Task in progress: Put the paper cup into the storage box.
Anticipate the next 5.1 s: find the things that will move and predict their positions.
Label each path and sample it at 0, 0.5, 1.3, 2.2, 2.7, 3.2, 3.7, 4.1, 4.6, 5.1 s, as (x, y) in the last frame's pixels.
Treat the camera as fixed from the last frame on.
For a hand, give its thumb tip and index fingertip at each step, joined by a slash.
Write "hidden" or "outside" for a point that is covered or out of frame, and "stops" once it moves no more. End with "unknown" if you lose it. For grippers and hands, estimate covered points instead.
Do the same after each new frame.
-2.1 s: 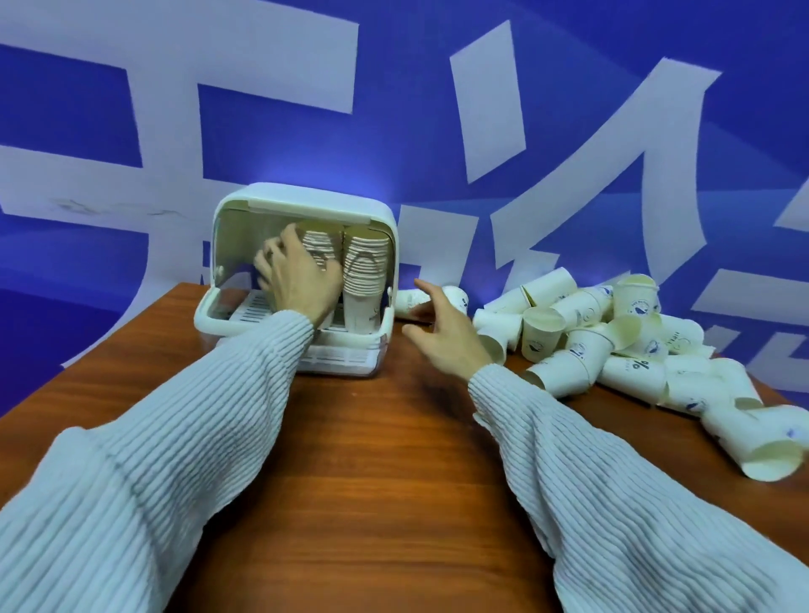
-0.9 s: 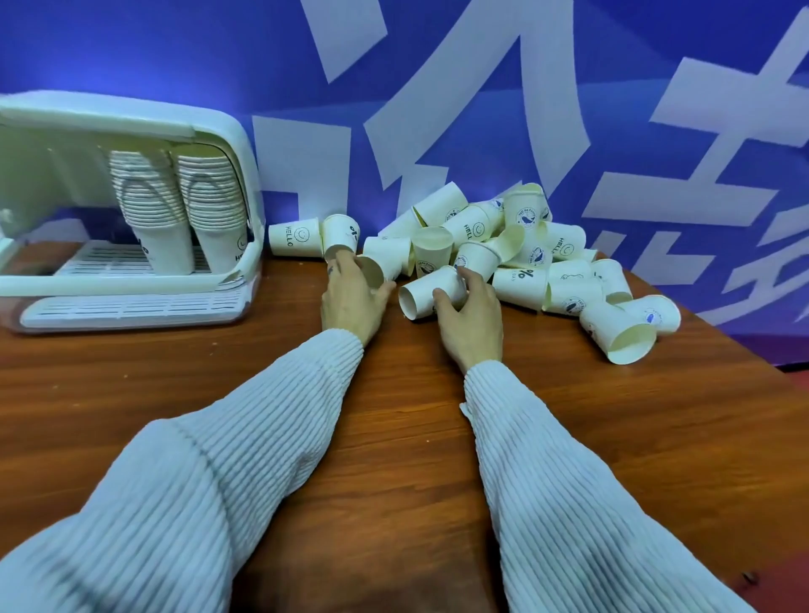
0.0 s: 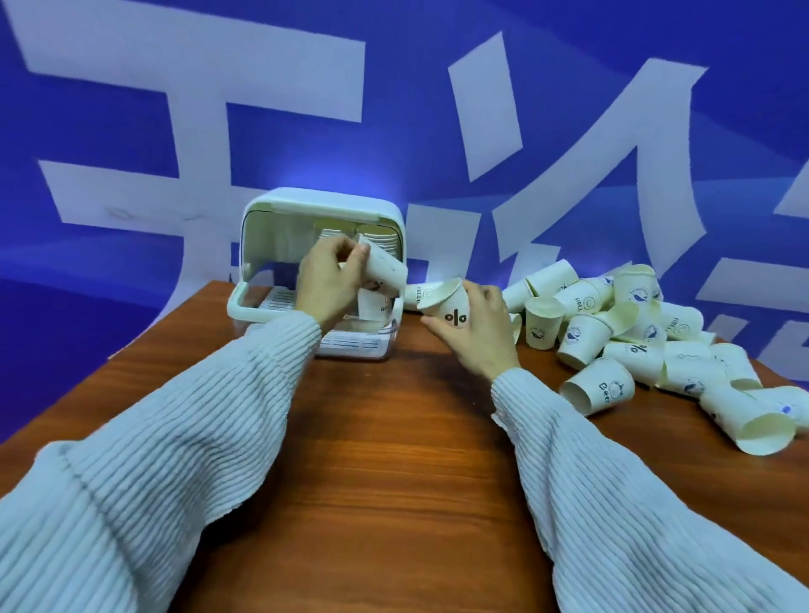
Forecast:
white paper cup: (383, 269) (364, 307) (364, 328) (362, 314) (362, 314) (362, 314) (362, 314) hidden hidden hidden
paper cup with percent sign: (446, 307) (397, 251) (366, 295) (362, 299) (362, 299) (362, 299) (362, 299) hidden hidden hidden
white paper cup: (509, 329) (509, 329) (509, 329) (506, 335) (510, 345) (469, 304) (305, 232) (292, 233) (364, 267) (368, 293)
paper cup with dark lettering: (598, 387) (598, 387) (598, 387) (598, 387) (661, 436) (533, 391) (390, 250) (352, 296) hidden hidden
left hand: (363, 246)/(363, 262) (357, 293)/(353, 294) (336, 291)/(340, 267) (506, 358)/(512, 323) (509, 366)/(499, 325) (485, 328)/(460, 282) (335, 242)/(286, 213) (315, 237)/(271, 209) (383, 278)/(354, 246) (457, 312)/(454, 296)
right hand: (423, 318)/(455, 284) (374, 262)/(410, 245) (353, 295)/(379, 273) (612, 388)/(631, 378) (608, 398)/(638, 413) (517, 418)/(533, 359) (387, 258)/(407, 215) (343, 314)/(354, 271) (382, 280)/(401, 247) (471, 295)/(480, 286)

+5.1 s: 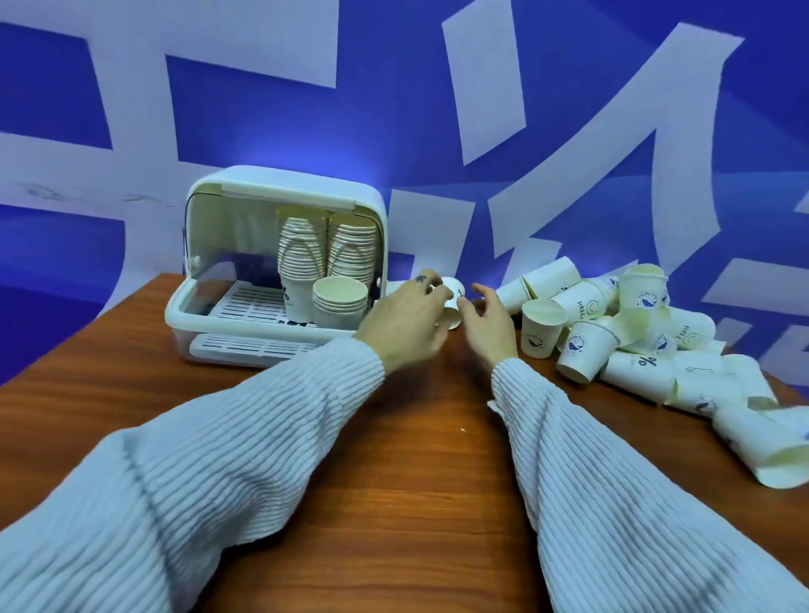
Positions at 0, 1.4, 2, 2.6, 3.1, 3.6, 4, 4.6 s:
HELLO smiley paper cup: (398, 291) (443, 355) (326, 243) (272, 241) (332, 275) (331, 289) stops
paper cup with percent sign: (450, 301) (478, 347) (429, 282) (337, 292) hidden hidden hidden hidden
left hand: (446, 321)/(442, 300) (450, 386)/(445, 337) (356, 247)/(301, 208) (298, 239)/(242, 223) (344, 283)/(314, 253) (495, 342)/(477, 305) (553, 341)/(516, 294) (563, 345)/(530, 303)
right hand: (462, 297)/(472, 285) (471, 362)/(491, 320) (405, 301)/(462, 243) (307, 305)/(347, 271) (327, 319)/(354, 268) (540, 347)/(569, 318) (581, 353)/(627, 342) (582, 344)/(638, 329)

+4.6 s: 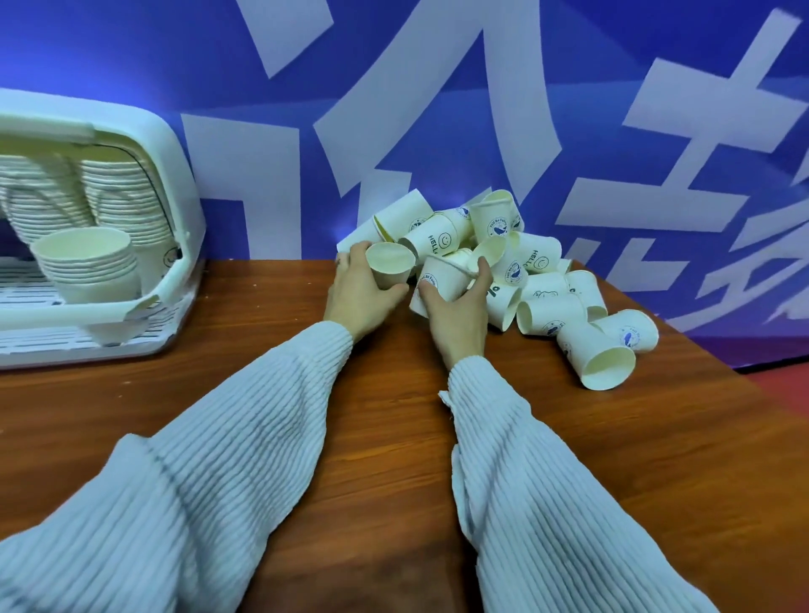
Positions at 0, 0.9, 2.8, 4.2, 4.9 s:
paper cup with small dark print: (391, 267) outside (83, 243) stops
paper cup with blue logo: (439, 284) (84, 165) hidden hidden hidden
paper cup with percent sign: (501, 303) (501, 303) (501, 303) (423, 259) outside
paper cup with blue logo: (595, 355) (595, 355) (595, 355) (489, 270) (110, 156)
left hand: (407, 284)/(373, 243) outside (491, 353)/(469, 309) (447, 295)/(421, 227) outside
right hand: (424, 280)/(480, 257) (24, 188)/(113, 121) (525, 333)/(567, 297) (495, 277)/(541, 246) (37, 154)/(77, 85)

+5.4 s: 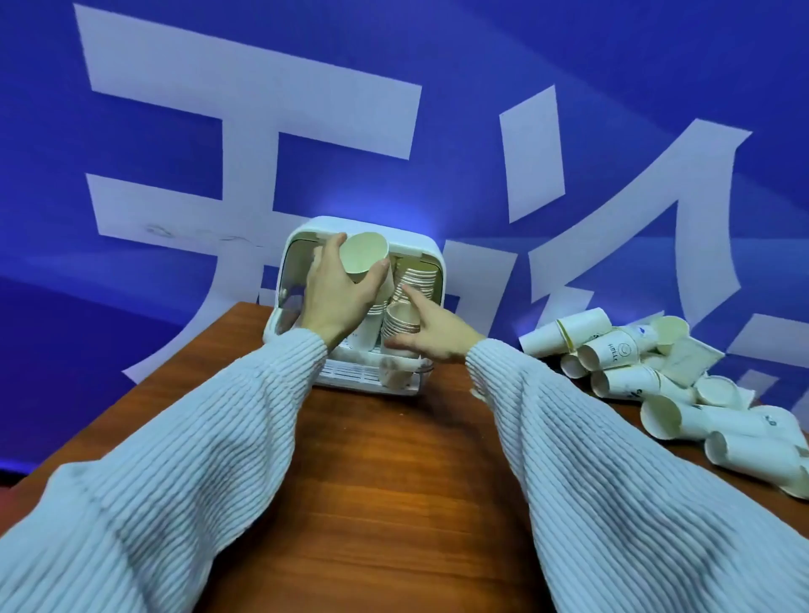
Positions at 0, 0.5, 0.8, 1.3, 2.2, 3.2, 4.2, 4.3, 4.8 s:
paper cup with percent sign: (365, 259) (412, 314) (405, 311) (405, 311) (405, 311) (405, 311) hidden hidden hidden
white printed paper cup: (675, 418) (675, 418) (675, 418) (675, 418) (672, 418) (399, 242) (420, 310) (426, 310) (417, 310)
white printed paper cup: (752, 456) (752, 456) (752, 456) (752, 456) (749, 460) (472, 275) hidden hidden hidden
left hand: (383, 258)/(344, 234) (434, 319)/(402, 298) (548, 364)/(529, 331) (692, 464)/(670, 430) (682, 436)/(660, 392) (412, 249)/(381, 210) (444, 323)/(417, 293) (449, 321)/(420, 291) unknown
right hand: (384, 340)/(403, 283) (455, 341)/(475, 295) (538, 374)/(556, 337) outside (753, 481)/(765, 446) (467, 276)/(488, 239) (455, 332)/(483, 283) (474, 338)/(501, 291) (648, 429)/(658, 415)

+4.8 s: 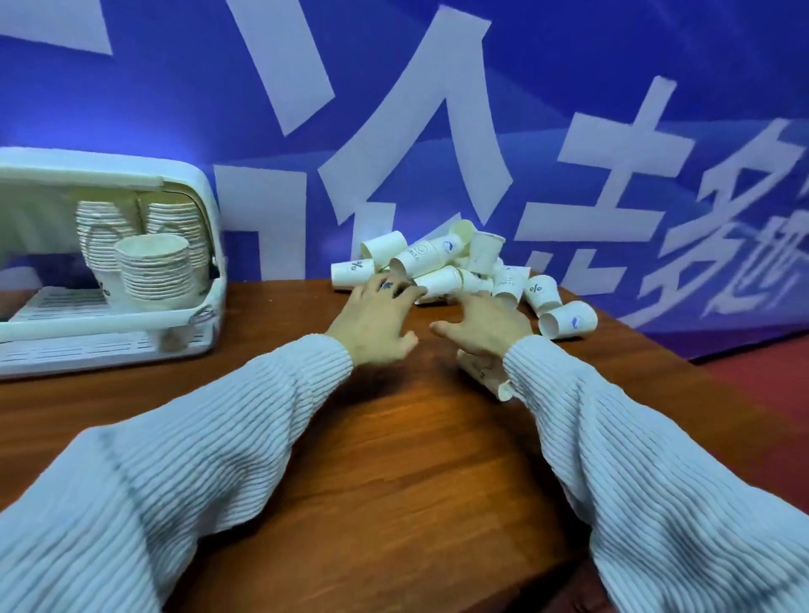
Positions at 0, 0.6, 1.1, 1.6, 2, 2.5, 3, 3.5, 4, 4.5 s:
paper cup with Hi doodle: (487, 373) (521, 347) (499, 328) (396, 259) (136, 200) outside (149, 242) stops
paper cup with blue logo: (568, 321) (561, 319) (541, 315) (440, 268) (265, 217) (158, 253) hidden hidden hidden hidden
HELLO smiley paper cup: (416, 260) (416, 260) (416, 260) (416, 260) (416, 260) (416, 260) (416, 260) (416, 260) (416, 260) (396, 262)
right hand: (430, 317)/(443, 303) (573, 304)/(593, 299) (567, 311)/(561, 314) (470, 263)/(465, 263) (279, 205)/(280, 213) (150, 253)/(130, 255) (209, 234)/(214, 226) (355, 288)/(354, 276) (416, 269)/(437, 246) (410, 259)/(425, 246)

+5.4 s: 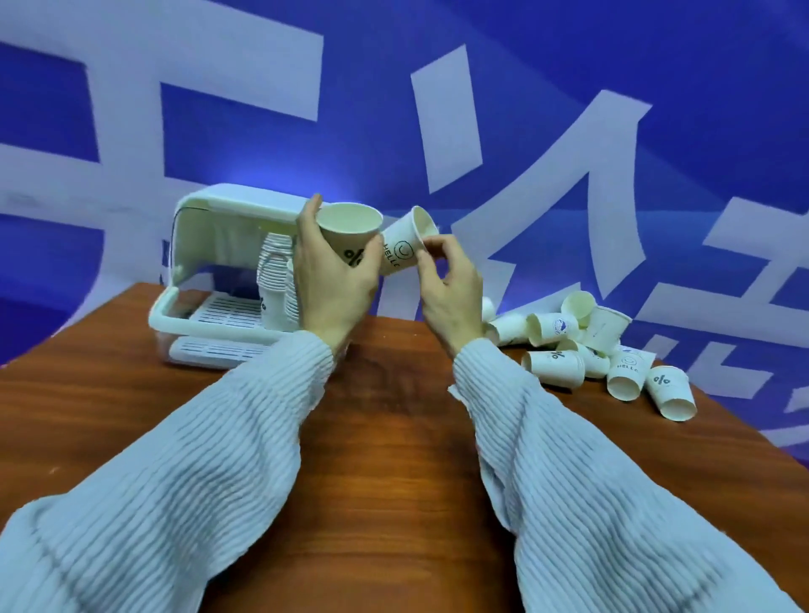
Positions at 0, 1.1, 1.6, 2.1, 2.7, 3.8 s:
paper cup with percent sign: (349, 235) (328, 271) hidden hidden hidden hidden
tall stack of paper cups: hidden (324, 299) (253, 277) (238, 272) (247, 274) hidden
white paper cup: (590, 363) (590, 363) (590, 363) (590, 363) (590, 363) (568, 365)
left hand: (376, 237)/(317, 201) (353, 288)/(331, 238) (274, 277)/(231, 236) (252, 265)/(215, 229) (430, 347)/(425, 329) (537, 386)/(539, 349)
right hand: (423, 251)/(417, 250) (399, 295)/(401, 287) (422, 318)/(423, 309) (404, 345)/(405, 329) (461, 358)/(461, 345) (570, 371)/(565, 376)

